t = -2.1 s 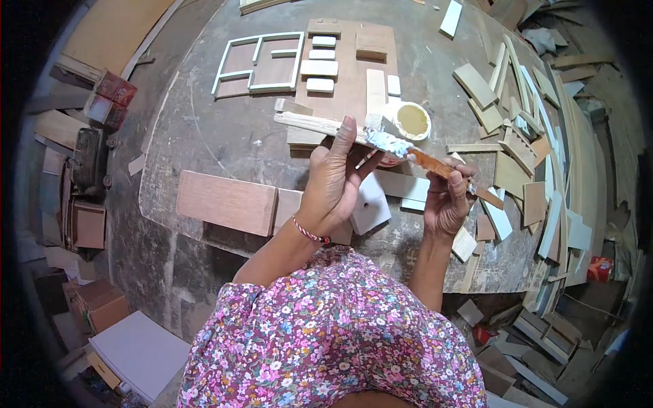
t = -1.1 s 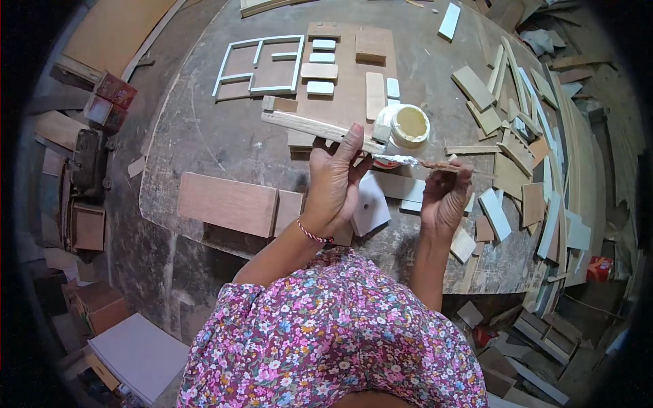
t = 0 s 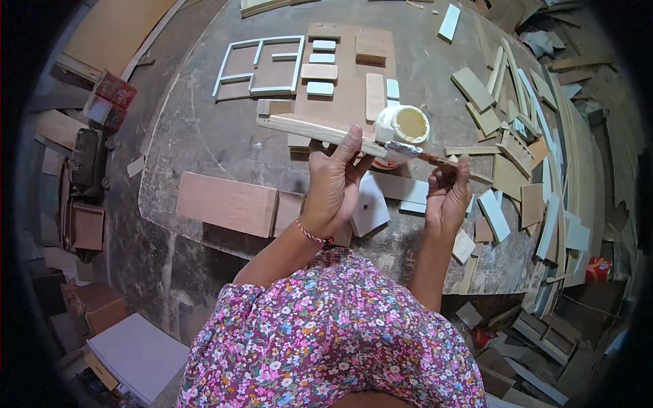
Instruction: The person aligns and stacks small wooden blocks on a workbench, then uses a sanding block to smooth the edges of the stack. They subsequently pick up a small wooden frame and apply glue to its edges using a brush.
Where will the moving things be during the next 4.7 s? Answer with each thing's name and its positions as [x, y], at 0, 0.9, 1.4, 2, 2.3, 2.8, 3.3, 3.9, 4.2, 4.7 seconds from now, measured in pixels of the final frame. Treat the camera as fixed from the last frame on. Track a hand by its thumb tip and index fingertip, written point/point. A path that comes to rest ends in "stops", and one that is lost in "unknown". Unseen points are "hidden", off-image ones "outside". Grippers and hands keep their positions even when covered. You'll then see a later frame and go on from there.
wooden panel with two end blocks: [323, 133] [324, 131] [327, 133] [347, 139] [348, 139] [353, 140] [356, 143] [359, 144] [357, 143] [354, 140]
long wooden glue stick: [439, 161] [444, 166] [448, 169] [449, 172] [448, 168] [446, 165] [448, 166] [444, 169] [447, 167] [447, 164]
left hand: [350, 130]/[357, 131] [348, 126]/[356, 132] [352, 128]/[358, 134] [345, 124]/[369, 130] [344, 124]/[370, 127] [351, 124]/[375, 129] [349, 125]/[377, 130] [353, 129]/[381, 136] [350, 123]/[377, 129] [348, 122]/[376, 128]
right hand: [468, 159]/[452, 164] [467, 167]/[461, 165] [466, 172]/[467, 171] [470, 177]/[475, 173] [469, 173]/[475, 170] [464, 169]/[468, 166] [471, 172]/[474, 169] [463, 171]/[467, 167] [470, 172]/[473, 168] [469, 170]/[472, 168]

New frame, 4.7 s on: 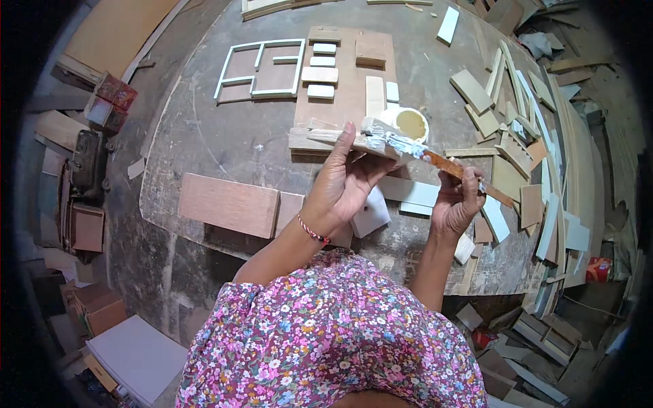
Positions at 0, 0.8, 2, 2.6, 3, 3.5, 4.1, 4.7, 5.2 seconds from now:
wooden panel with two end blocks: [354, 142] [354, 143] [309, 132] [314, 133] [316, 136] [318, 136] [318, 133] [321, 141] [328, 145]
long wooden glue stick: [446, 165] [446, 170] [468, 190] [465, 209] [468, 200] [471, 189] [477, 195] [485, 205] [477, 191]
left hand: [348, 124]/[376, 130] [354, 129]/[377, 134] [359, 139]/[345, 128] [365, 142]/[348, 131] [362, 140]/[344, 128] [361, 140]/[342, 128] [368, 145]/[345, 129] [370, 157]/[350, 138] [365, 149]/[356, 143]
right hand: [468, 171]/[471, 169] [466, 173]/[469, 172] [480, 196]/[484, 190] [444, 193]/[476, 180] [458, 195]/[469, 181] [450, 182]/[465, 174] [444, 179]/[461, 179] [449, 187]/[467, 187] [467, 178]/[473, 181]

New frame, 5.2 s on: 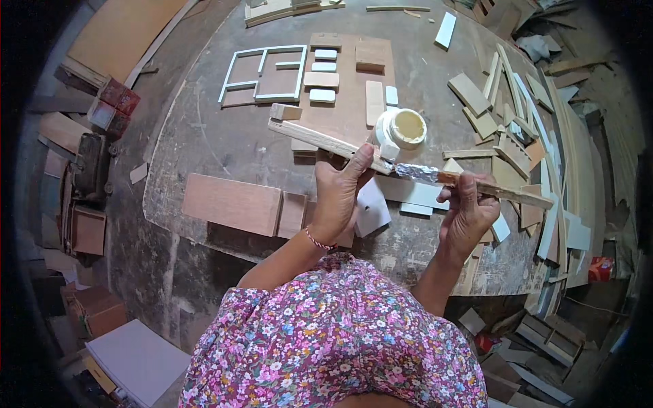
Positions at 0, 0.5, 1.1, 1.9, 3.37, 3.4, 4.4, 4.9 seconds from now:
long wooden glue stick: [474, 185] [470, 182] [469, 177] [467, 174] [473, 174] [474, 172] [470, 167] [472, 166]
left hand: [366, 146]/[356, 142] [371, 147]/[358, 142] [371, 139]/[365, 142] [373, 140]/[358, 134] [372, 142]/[364, 143] [373, 143]/[365, 143] [375, 146]/[368, 150] [375, 144]/[365, 144]
right hand: [464, 172]/[470, 176] [458, 168]/[461, 172] [462, 165]/[465, 169] [458, 161]/[462, 167] [462, 160]/[463, 162] [464, 160]/[464, 161] [454, 152]/[449, 151] [454, 149]/[457, 146]

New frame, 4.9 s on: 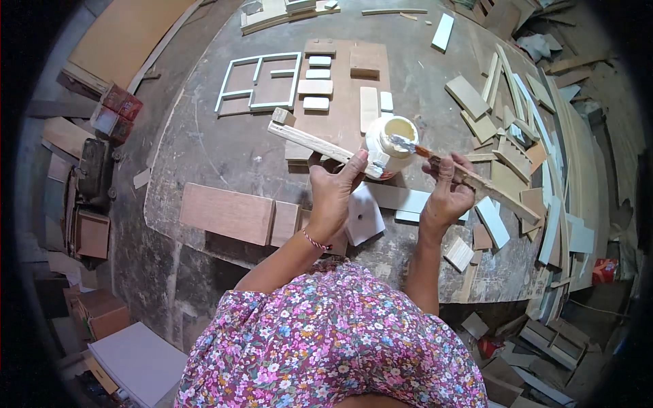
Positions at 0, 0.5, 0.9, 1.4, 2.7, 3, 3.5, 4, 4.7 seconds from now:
long wooden glue stick: [465, 174] [452, 147] [422, 131] [416, 125] [404, 127] [403, 129] [424, 129] [472, 151] [447, 158]
right hand: [446, 158]/[450, 154] [425, 134]/[440, 127] [412, 128]/[418, 128] [405, 125]/[414, 121] [395, 128]/[406, 126] [395, 129]/[403, 125] [415, 126]/[416, 124] [491, 145]/[488, 144] [469, 161]/[466, 162]

